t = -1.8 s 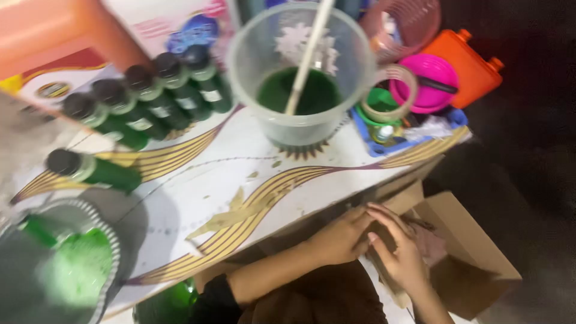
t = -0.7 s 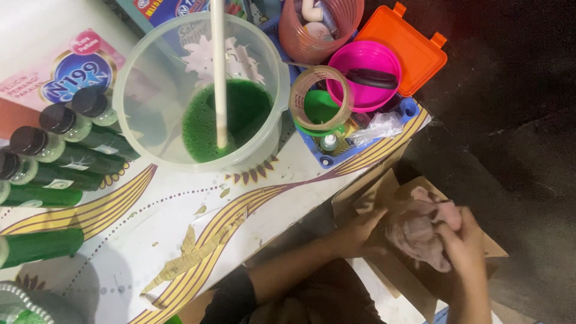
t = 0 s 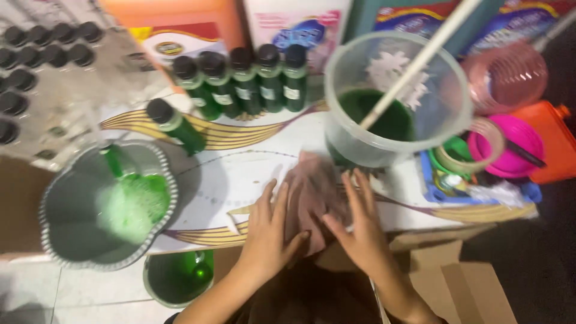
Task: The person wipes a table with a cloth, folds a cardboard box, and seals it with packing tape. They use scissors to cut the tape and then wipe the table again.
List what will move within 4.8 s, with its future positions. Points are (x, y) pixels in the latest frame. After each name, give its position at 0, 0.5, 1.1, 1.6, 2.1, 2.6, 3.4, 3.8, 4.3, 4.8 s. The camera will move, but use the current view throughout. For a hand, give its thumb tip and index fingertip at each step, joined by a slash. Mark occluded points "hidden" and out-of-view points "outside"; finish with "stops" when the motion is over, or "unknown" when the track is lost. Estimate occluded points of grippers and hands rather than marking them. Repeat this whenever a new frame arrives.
pinkish-brown cloth: (312, 202) (281, 156) (235, 194) (221, 182) (218, 172) (228, 192) (231, 177) (212, 166) (199, 170) (188, 154)
small green bottle with black cap: (176, 127) (176, 127) (176, 127) (172, 121) (164, 113) (157, 110) (157, 111) (166, 96) (168, 86) (168, 86)
left hand: (306, 234)/(285, 184) (300, 196)/(279, 159) (265, 215)/(231, 195) (256, 176)/(219, 146) (240, 163)/(212, 138) (242, 201)/(248, 169) (258, 188)/(230, 148) (230, 174)/(205, 140) (218, 197)/(199, 171) (217, 205)/(209, 183)
right hand: (326, 216)/(346, 175) (289, 169)/(296, 139) (234, 189)/(211, 184) (168, 135)/(142, 105) (155, 119)/(132, 86) (240, 202)/(231, 169) (162, 122)/(132, 100) (154, 87)/(144, 85) (198, 177)/(197, 158) (186, 150)/(170, 126)

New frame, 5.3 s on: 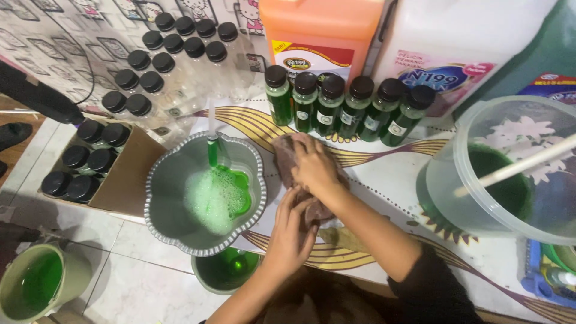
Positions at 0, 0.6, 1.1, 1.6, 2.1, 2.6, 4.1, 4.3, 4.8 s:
pinkish-brown cloth: (301, 176) (355, 205) (366, 223) (342, 225) (423, 305) (457, 284) (339, 237) (368, 257) outside
left hand: (313, 226)/(312, 201) (314, 217)/(314, 196) (314, 217)/(316, 194) (325, 222)/(327, 203) (361, 235)/(374, 223) (396, 257)/(410, 242) (320, 235)/(332, 226) (336, 241)/(350, 235) outside
right hand: (293, 168)/(295, 137) (333, 189)/(342, 166) (338, 212)/(340, 198) (295, 225)/(297, 215) (432, 299)/(400, 263) (430, 258)/(421, 230) (313, 241)/(305, 212) (345, 271)/(348, 262) outside

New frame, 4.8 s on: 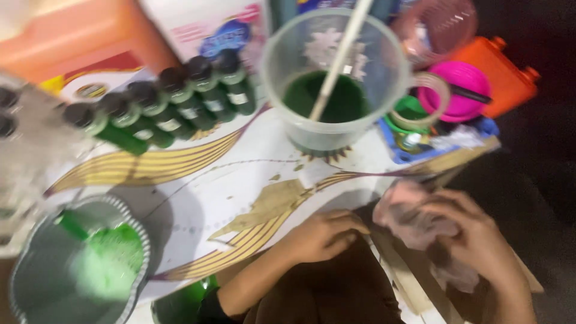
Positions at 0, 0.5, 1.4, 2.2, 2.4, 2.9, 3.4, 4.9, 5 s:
pinkish-brown cloth: (419, 225) (473, 253) (458, 249) hidden hidden hidden hidden hidden hidden
small folding cardboard box: (450, 173) (450, 173) (469, 183) outside (539, 266) (225, 234) (198, 218) (135, 225) (131, 232)
left hand: (353, 236)/(369, 234) (451, 259)/(457, 260) (395, 220)/(403, 209) (448, 276)/(471, 229) (386, 243)/(373, 189) (216, 244)/(179, 227) (208, 234)/(178, 220) (175, 200)/(119, 174) (161, 211)/(106, 189)
right hand: (449, 241)/(422, 209) (454, 261)/(481, 258) (416, 199)/(428, 199) outside (465, 272)/(480, 254) (294, 194)/(306, 156) (289, 177)/(305, 155) (276, 164)/(271, 161) (262, 166)/(269, 164)

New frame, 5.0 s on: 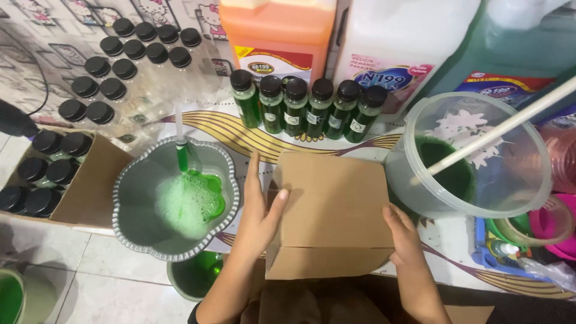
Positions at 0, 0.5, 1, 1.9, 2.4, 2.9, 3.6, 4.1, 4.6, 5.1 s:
small folding cardboard box: (331, 212) (313, 206) (338, 206) (340, 210) (341, 203) (335, 199) (340, 195) (335, 199) (332, 198) (329, 202)
left hand: (287, 191)/(254, 150) (294, 210)/(277, 150) (321, 200)/(313, 126) (288, 295)/(314, 246) (314, 225)/(338, 219) (317, 233)/(317, 238) (315, 221)/(317, 160) (339, 247)/(332, 173) (336, 220)/(331, 188) (346, 197)/(347, 155)
right hand: (369, 197)/(367, 196) (347, 227)/(356, 193) (357, 168)/(369, 108) (366, 202)/(363, 174) (372, 210)/(364, 149) (363, 178)/(341, 173) (352, 182)/(329, 154) (331, 179)/(328, 134) (339, 187)/(341, 145) (339, 172)/(341, 144)

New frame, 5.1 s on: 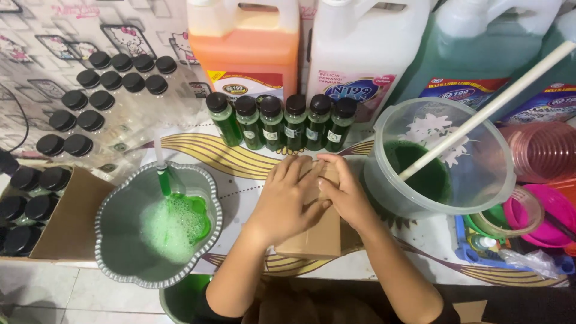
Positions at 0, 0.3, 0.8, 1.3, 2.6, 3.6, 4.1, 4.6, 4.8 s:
small folding cardboard box: (309, 212) (319, 210) (333, 208) (351, 201) (297, 213) stops
roll of clear packing tape: (508, 212) (508, 212) (508, 212) (520, 208) (313, 202) (340, 212) (356, 201) (348, 191) (345, 193)
left hand: (324, 205)/(322, 165) (343, 227)/(325, 165) (341, 232)/(352, 215) (349, 238)/(356, 227) (308, 238)/(293, 176) (314, 228)/(313, 192) (333, 236)/(332, 184) (318, 222)/(328, 180) (345, 241)/(335, 173)
right hand: (317, 182)/(317, 154) (328, 180)/(329, 153) (487, 240)/(489, 223) (491, 220)/(499, 214) (316, 239)/(336, 185) (371, 243)/(359, 191) (404, 188)/(368, 178) (383, 174)/(354, 161) (377, 165)/(343, 157)

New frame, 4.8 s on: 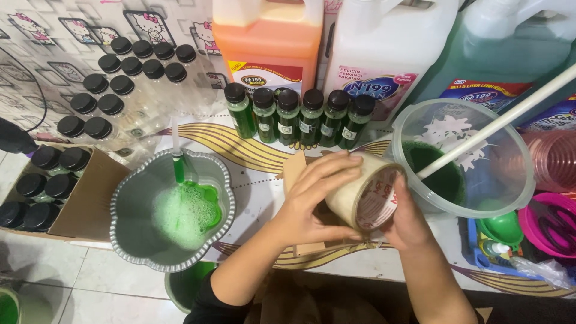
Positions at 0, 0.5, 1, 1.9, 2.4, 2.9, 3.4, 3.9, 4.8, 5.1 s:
roll of clear packing tape: (366, 193) (350, 196) (339, 181) (327, 171) (330, 167) (333, 167) (331, 167) (328, 186) (330, 197) (326, 198)
left hand: (367, 239)/(362, 171) (352, 248)/(356, 179) (339, 211)/(317, 183) (339, 189)/(346, 156) (334, 170)/(334, 155) (334, 188)/(331, 148) (339, 188)/(333, 162) (331, 205)/(342, 177) (343, 228)/(332, 181) (334, 231)/(321, 192)
right hand: (399, 166)/(362, 157) (388, 165)/(342, 197) (367, 203)/(362, 146) (318, 205)/(330, 188) (327, 194)/(335, 192) (353, 185)/(342, 198) (351, 189)/(346, 200) (353, 177)/(334, 163) (331, 181)/(333, 165) (330, 177)/(328, 168)

